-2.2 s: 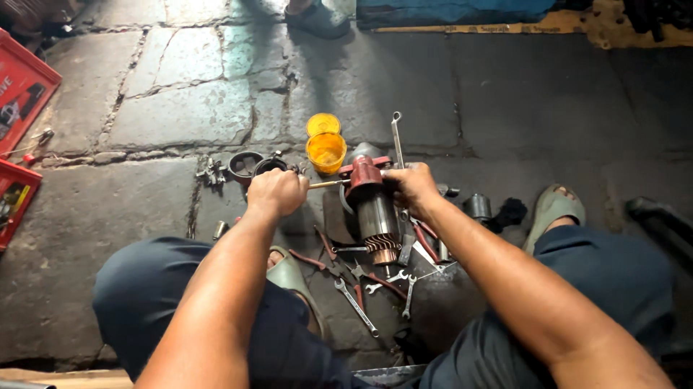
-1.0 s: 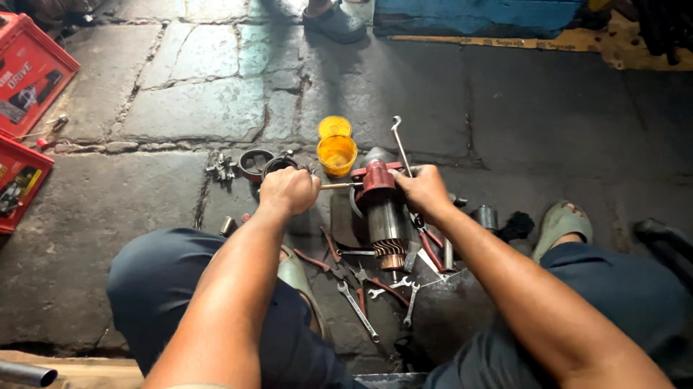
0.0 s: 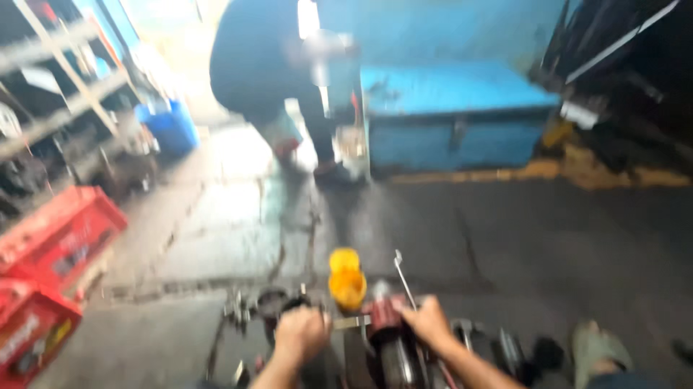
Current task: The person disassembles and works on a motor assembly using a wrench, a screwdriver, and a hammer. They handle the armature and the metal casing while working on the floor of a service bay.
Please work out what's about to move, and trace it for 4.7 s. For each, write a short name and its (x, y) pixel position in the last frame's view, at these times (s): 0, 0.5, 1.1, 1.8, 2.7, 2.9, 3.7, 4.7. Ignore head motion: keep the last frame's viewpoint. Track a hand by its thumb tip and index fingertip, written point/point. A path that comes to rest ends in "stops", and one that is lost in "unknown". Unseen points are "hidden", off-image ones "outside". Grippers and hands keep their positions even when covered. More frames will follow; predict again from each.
silver double-ended ring wrench: (412, 299) (414, 291) (415, 296) (414, 294) (434, 265) (436, 267) (428, 336) (415, 355)
starter motor armature with red housing: (392, 337) (390, 323) (393, 342) (393, 340) (387, 340) stops
right hand: (395, 302)/(402, 307) (399, 301)/(398, 304) (400, 305)/(400, 311) (397, 301)/(402, 308) (414, 262)/(415, 279) (414, 268)/(423, 277) (419, 337)/(418, 330) (400, 360)/(411, 354)

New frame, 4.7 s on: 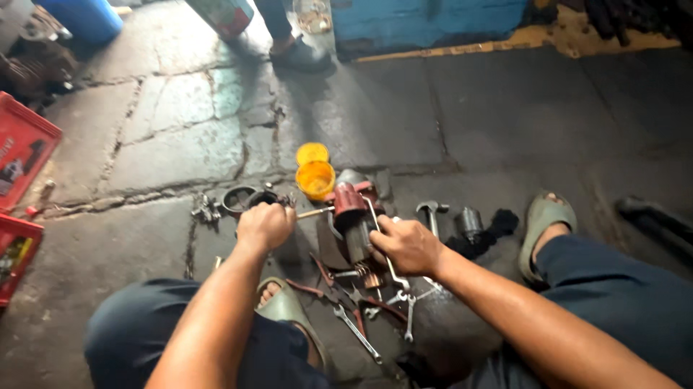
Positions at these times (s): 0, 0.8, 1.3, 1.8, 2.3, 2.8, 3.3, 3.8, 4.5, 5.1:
silver double-ended ring wrench: (383, 242) (351, 205) (352, 205) (353, 208) (350, 206) (379, 188) (395, 167) (385, 165) (357, 209) (359, 201)
right hand: (369, 248)/(380, 241) (339, 197)/(330, 201) (342, 200)/(347, 207) (342, 200)/(348, 207) (332, 193)/(336, 201) (363, 150)/(369, 189) (382, 109)/(381, 147) (389, 130)/(381, 145) (358, 219)/(357, 218) (360, 212)/(356, 217)

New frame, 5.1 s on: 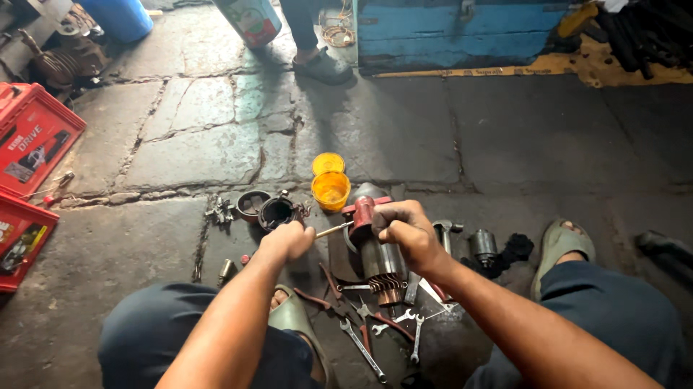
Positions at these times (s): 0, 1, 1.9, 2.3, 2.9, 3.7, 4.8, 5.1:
silver double-ended ring wrench: (388, 221) (398, 232) (396, 239) (394, 219) (403, 190) (409, 210) (389, 230) (376, 236)
long flat screwdriver with yellowish shaft: (317, 234) (339, 198) (345, 198) (347, 199) (352, 200) (343, 198) (352, 202) (351, 201)
left hand: (309, 227)/(298, 232) (368, 210)/(356, 217) (376, 209)/(357, 222) (373, 209)/(356, 218) (378, 218)/(361, 227) (371, 209)/(366, 214) (374, 218)/(351, 224) (373, 214)/(355, 221)
right hand: (389, 233)/(383, 237) (405, 247)/(398, 244) (400, 261)/(401, 258) (397, 209)/(390, 228) (421, 137)/(402, 171) (420, 187)/(405, 208) (394, 224)/(386, 239) (376, 233)/(375, 247)

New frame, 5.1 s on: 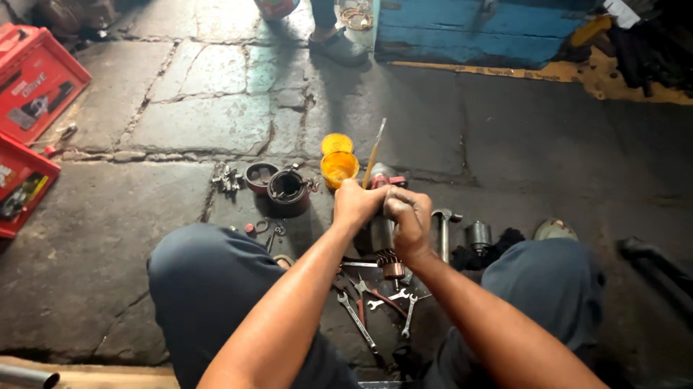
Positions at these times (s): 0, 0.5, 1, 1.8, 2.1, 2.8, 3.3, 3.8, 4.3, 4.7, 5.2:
silver double-ended ring wrench: (396, 203) (389, 181) (436, 153) (430, 217) (418, 212) (421, 213) (401, 224) (401, 223) (397, 235) stops
long flat screwdriver with yellowish shaft: (368, 173) (357, 179) (357, 176) (352, 176) (354, 176) (357, 175) (355, 171) (362, 174) stops
left hand: (389, 187)/(369, 193) (386, 181)/(372, 180) (387, 182)/(380, 180) (381, 183)/(378, 182) (380, 185)/(378, 183) (385, 182)/(382, 181) (383, 181)/(383, 182) (389, 180)/(380, 185) (390, 179)/(366, 185) (382, 175)/(361, 181) (380, 178)/(375, 184)
right hand: (397, 200)/(393, 214) (395, 160)/(388, 180) (472, 100)/(464, 126) (437, 234)/(434, 229) (416, 207)/(421, 225) (416, 220)/(419, 216) (398, 230)/(399, 231) (401, 222)/(402, 213) (397, 224)/(392, 216) (404, 232)/(390, 246) (399, 228)/(392, 247)

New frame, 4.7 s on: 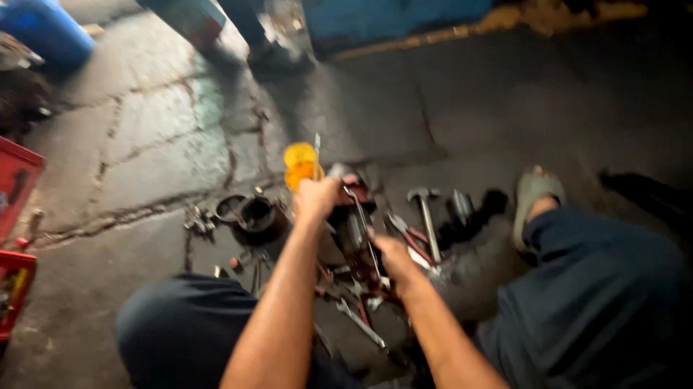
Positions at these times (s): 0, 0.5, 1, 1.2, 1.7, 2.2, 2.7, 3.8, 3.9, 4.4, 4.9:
silver double-ended ring wrench: (368, 236) (365, 234) (364, 234) (351, 236) (351, 238) (355, 237) (335, 248) (354, 230) (357, 231) (357, 242) (336, 250)
long flat screwdriver with yellowish shaft: (316, 173) (316, 176) (308, 185) (306, 185) (306, 190) (300, 192) (300, 202) stops
left hand: (336, 177)/(320, 187) (334, 181)/(332, 188) (321, 193)/(324, 199) (319, 193)/(323, 198) (322, 196)/(322, 203) (318, 196)/(322, 200) (320, 201)/(324, 206) stops
right hand: (372, 228)/(362, 246) (364, 226)/(362, 247) (364, 226)/(361, 247) (350, 232)/(348, 253) (349, 234)/(349, 256) (354, 232)/(354, 253) (338, 239)/(327, 258) (356, 229)/(347, 242) (357, 229)/(349, 243) (355, 238)/(349, 254) (335, 242)/(328, 256)

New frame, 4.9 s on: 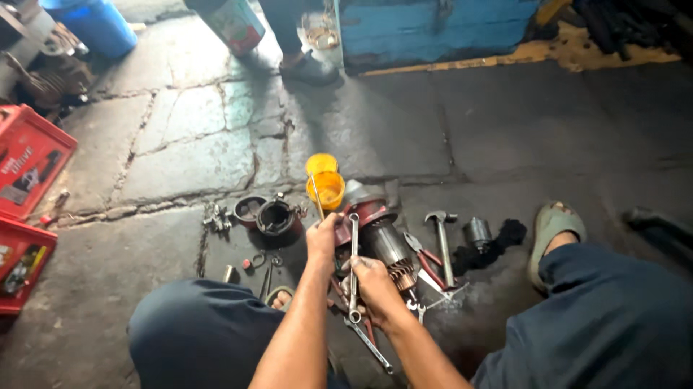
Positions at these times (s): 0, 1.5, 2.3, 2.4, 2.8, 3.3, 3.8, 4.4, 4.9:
silver double-ended ring wrench: (354, 266) (382, 257) (462, 234) (466, 240) (431, 244) (396, 244) (377, 246) (379, 250) (388, 240)
long flat screwdriver with yellowish shaft: (321, 212) (321, 214) (326, 197) (328, 193) (331, 193) (331, 191) (336, 189) (341, 188) (342, 185)
starter motor armature with red housing: (379, 232) (374, 230) (377, 235) (375, 234) (374, 239) (372, 235) (366, 238) (369, 236) (368, 230)
left hand: (336, 215)/(342, 218) (336, 217)/(341, 223) (342, 203)/(343, 206) (344, 201)/(344, 204) (347, 198)/(341, 207) (349, 194)/(341, 207) (358, 197)/(339, 207) (361, 188)/(339, 201) (367, 194)/(360, 203)
right hand: (354, 257)/(345, 271) (379, 246)/(370, 250) (451, 211)/(438, 223) (471, 214)/(436, 225) (412, 227)/(404, 217) (383, 237)/(381, 219) (367, 242)/(370, 221) (373, 249)/(378, 221) (382, 230)/(386, 211)

